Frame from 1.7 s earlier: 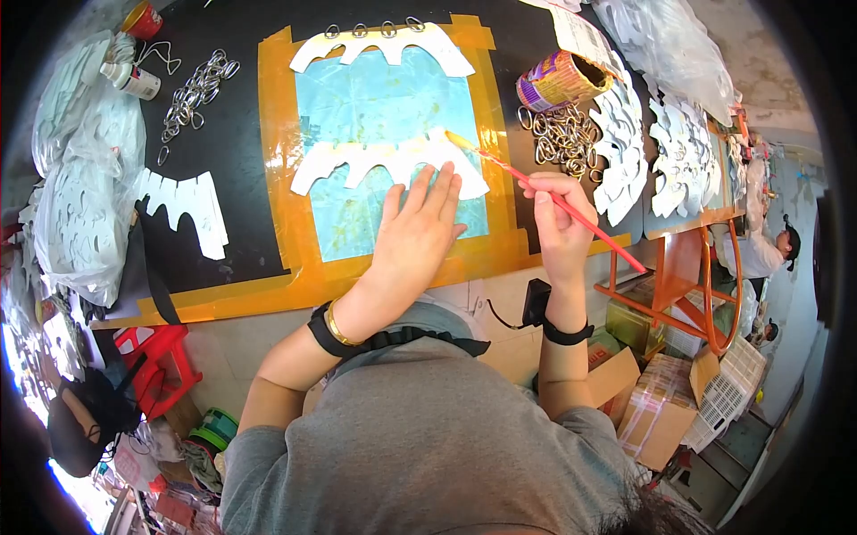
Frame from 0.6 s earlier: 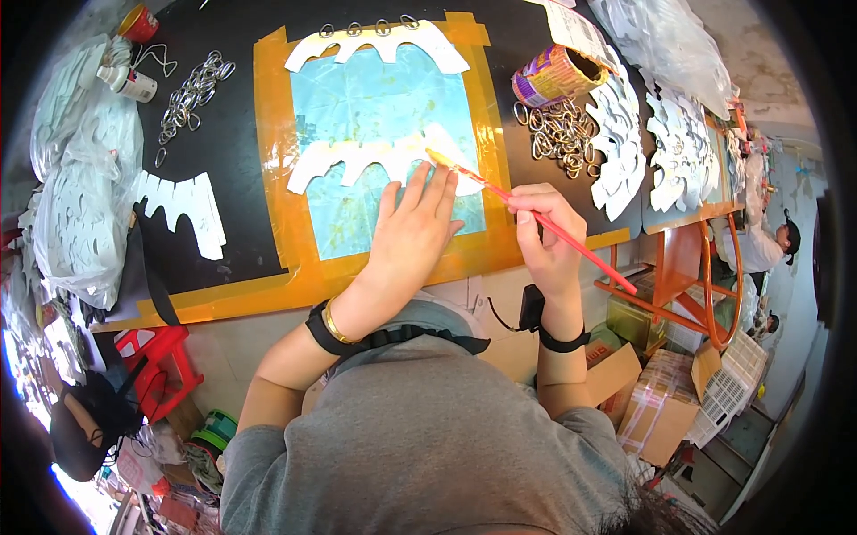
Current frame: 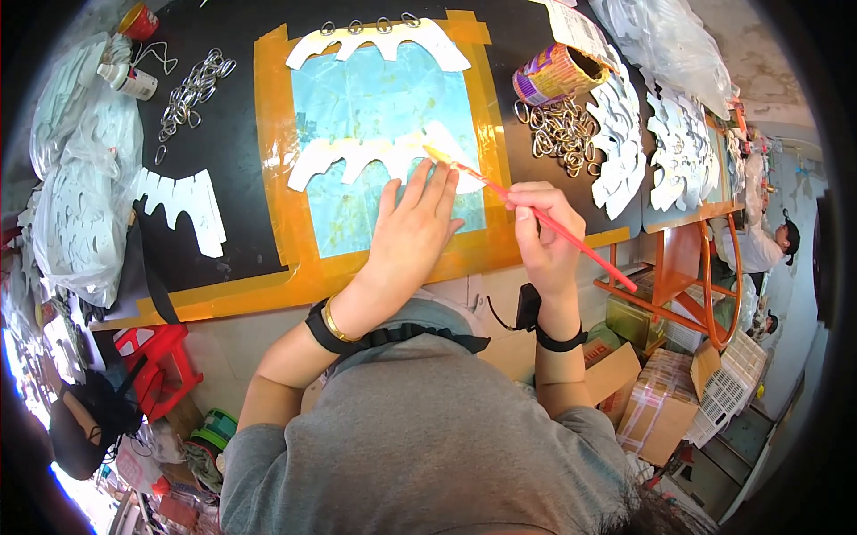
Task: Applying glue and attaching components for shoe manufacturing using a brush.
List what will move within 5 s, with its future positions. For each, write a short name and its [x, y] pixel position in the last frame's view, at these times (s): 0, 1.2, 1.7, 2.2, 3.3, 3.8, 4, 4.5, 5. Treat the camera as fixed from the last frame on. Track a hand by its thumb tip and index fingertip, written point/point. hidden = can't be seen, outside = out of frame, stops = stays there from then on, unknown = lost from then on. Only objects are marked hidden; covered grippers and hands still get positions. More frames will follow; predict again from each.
red-handled glue brush: [530, 215] [500, 219] [498, 214] [514, 217] [511, 198] [516, 194] [519, 195] [514, 201] [502, 217]
left hand: [451, 222]/[452, 174] [414, 226]/[408, 183] unknown
right hand: [518, 206]/[514, 198] [487, 212]/[485, 204] [486, 211]/[483, 202] [497, 209]/[491, 202] [514, 198]/[505, 191] [513, 193]/[507, 186] [516, 193]/[508, 187] [506, 203]/[500, 192] [499, 215]/[492, 207]

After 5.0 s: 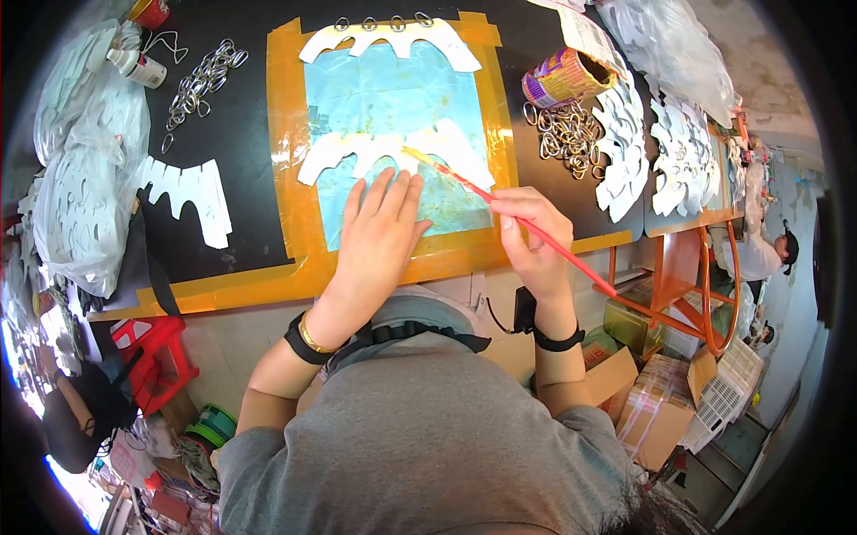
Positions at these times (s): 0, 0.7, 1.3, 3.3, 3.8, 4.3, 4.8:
red-handled glue brush: [510, 215] [546, 206] [591, 166] [653, 161] [635, 151] [623, 148] [634, 170]
right hand: [507, 214]/[500, 206] [536, 203]/[532, 195] [625, 184]/[610, 172] [663, 177]/[661, 166] [648, 173]/[644, 159] [637, 169]/[629, 157] [636, 186]/[638, 174]

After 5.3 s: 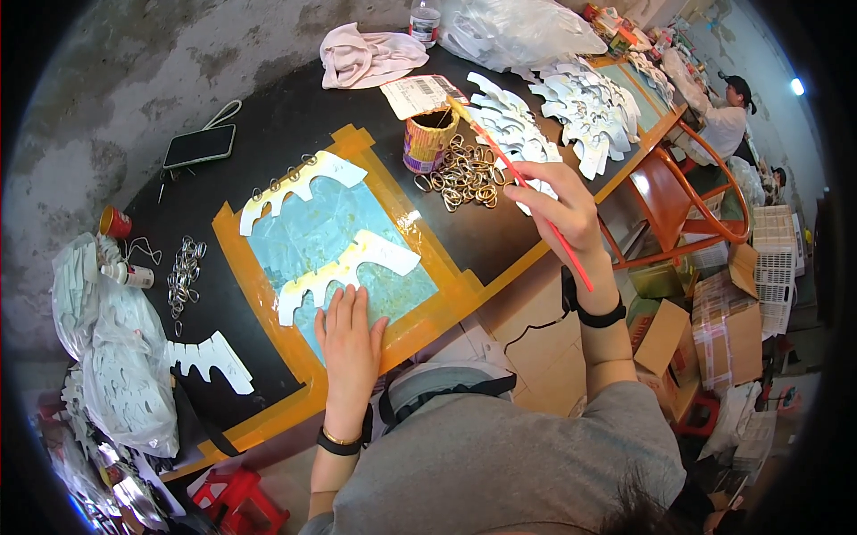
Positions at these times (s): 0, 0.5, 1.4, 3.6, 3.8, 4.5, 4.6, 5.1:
red-handled glue brush: [524, 189] [543, 140] [415, 272] [399, 268] [404, 260] [415, 262] [413, 272] [408, 293]
right hand: [527, 196]/[513, 190] [559, 143]/[551, 135] [409, 271]/[405, 265] [393, 271]/[388, 267] [399, 260]/[396, 256] [408, 260]/[406, 254] [408, 275]/[402, 266] [418, 298]/[404, 296]

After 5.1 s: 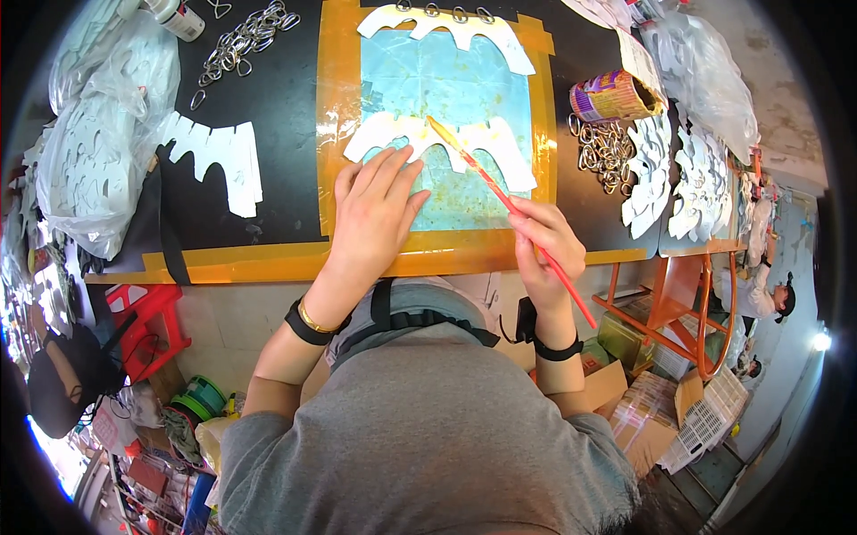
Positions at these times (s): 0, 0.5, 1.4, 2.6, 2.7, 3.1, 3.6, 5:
red-handled glue brush: [516, 215] [504, 201] [500, 207] [460, 216] [458, 215] [480, 216] [495, 173] [519, 235]
left hand: [420, 194]/[419, 165] [393, 185]/[384, 151] [394, 185]/[386, 151] [394, 184]/[386, 150] [395, 184]/[386, 150] [394, 184]/[385, 150] [394, 185]/[384, 152] [423, 198]/[419, 162]
right hand: [518, 225]/[514, 216] [494, 203]/[493, 189] [483, 209]/[480, 192] [457, 218]/[441, 203] [455, 216]/[439, 201] [469, 213]/[462, 199] [494, 173]/[487, 160] [496, 221]/[503, 211]

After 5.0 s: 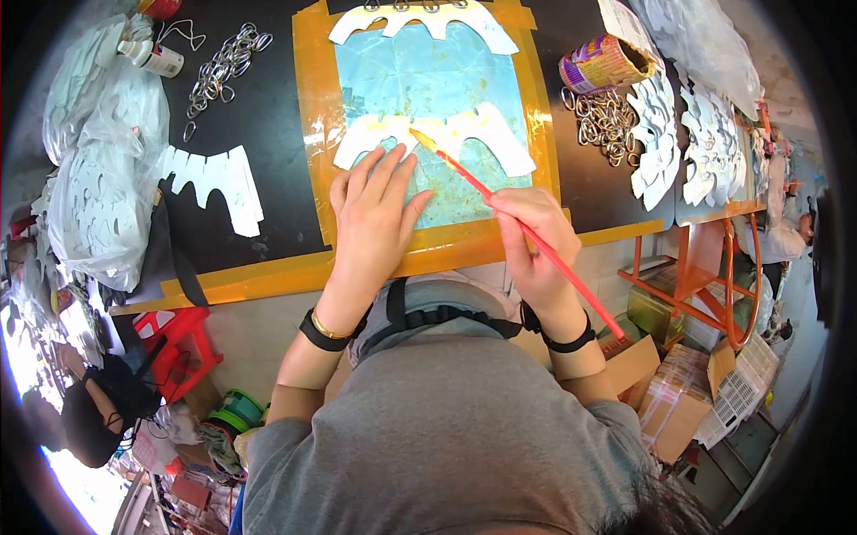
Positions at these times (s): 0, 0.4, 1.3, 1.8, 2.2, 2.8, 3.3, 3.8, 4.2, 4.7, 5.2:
red-handled glue brush: [518, 223] [514, 226] [511, 232] [534, 225] [546, 220] [550, 219] [563, 220] [563, 213] [574, 205] [608, 199] [740, 152]
left hand: [422, 195]/[412, 160] [421, 196]/[411, 160] [422, 195]/[409, 160] [419, 194]/[410, 160] [419, 195]/[408, 161] [416, 195]/[407, 161] [416, 195]/[407, 161] [414, 195]/[406, 160] [414, 197]/[406, 161] [416, 191]/[407, 157] [403, 194]/[397, 165]
right hand: [494, 211]/[498, 201] [491, 210]/[495, 197] [490, 213]/[493, 204] [511, 206]/[515, 198] [527, 205]/[531, 199] [530, 205]/[535, 198] [542, 203]/[546, 197] [544, 198]/[550, 192] [559, 193]/[562, 186] [611, 199]/[608, 192] [746, 142]/[733, 139]

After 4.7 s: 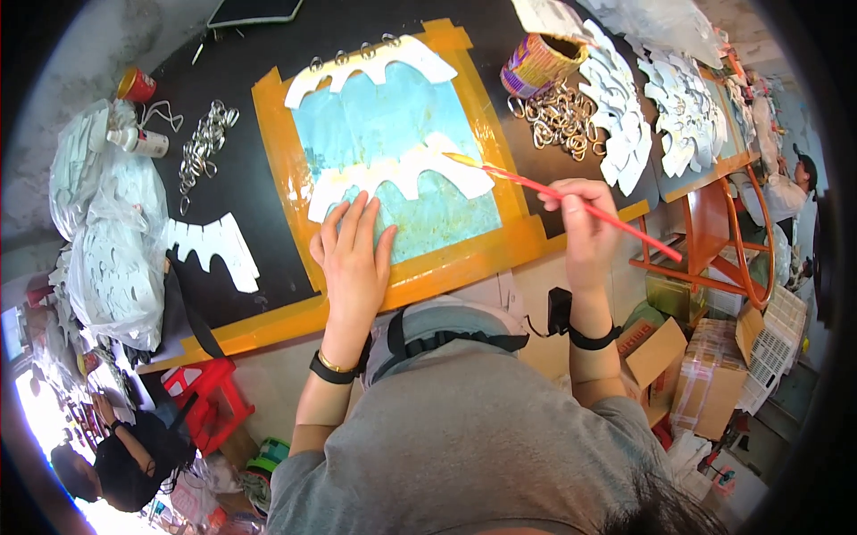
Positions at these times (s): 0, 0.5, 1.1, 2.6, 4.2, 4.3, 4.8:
red-handled glue brush: [564, 198] [688, 104] [622, 116] [631, 108] stops
metal D-ring: hidden hidden hidden [455, 214] [466, 166] [464, 167] hidden
left hand: [389, 232]/[373, 204] [377, 237]/[366, 212] [374, 234]/[368, 215] [444, 216]/[452, 209] [313, 219]/[319, 212] [313, 223]/[321, 214] [314, 211]/[306, 201]
right hand: [567, 198]/[562, 191] [691, 92]/[678, 94] [596, 98]/[610, 71] [464, 203]/[459, 186] [470, 153]/[467, 158] [467, 155]/[465, 158] [466, 157]/[467, 139]

